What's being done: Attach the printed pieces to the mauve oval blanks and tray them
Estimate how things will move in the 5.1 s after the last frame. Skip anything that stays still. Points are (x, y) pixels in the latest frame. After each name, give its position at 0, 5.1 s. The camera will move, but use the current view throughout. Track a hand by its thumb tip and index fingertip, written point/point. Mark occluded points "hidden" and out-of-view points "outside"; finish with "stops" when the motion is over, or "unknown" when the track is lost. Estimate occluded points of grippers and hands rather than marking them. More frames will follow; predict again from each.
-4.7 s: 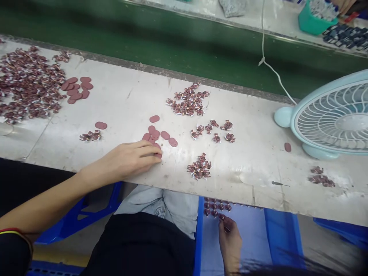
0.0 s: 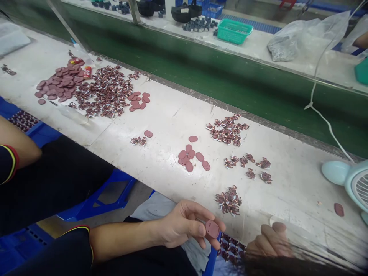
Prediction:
left hand: (204, 232)/(212, 218) (211, 254)/(204, 234)

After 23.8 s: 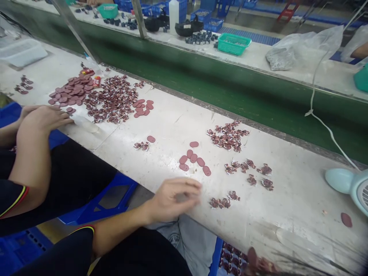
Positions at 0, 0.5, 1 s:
left hand: (199, 201)/(201, 196) (179, 175)/(185, 176) (175, 167)/(188, 171)

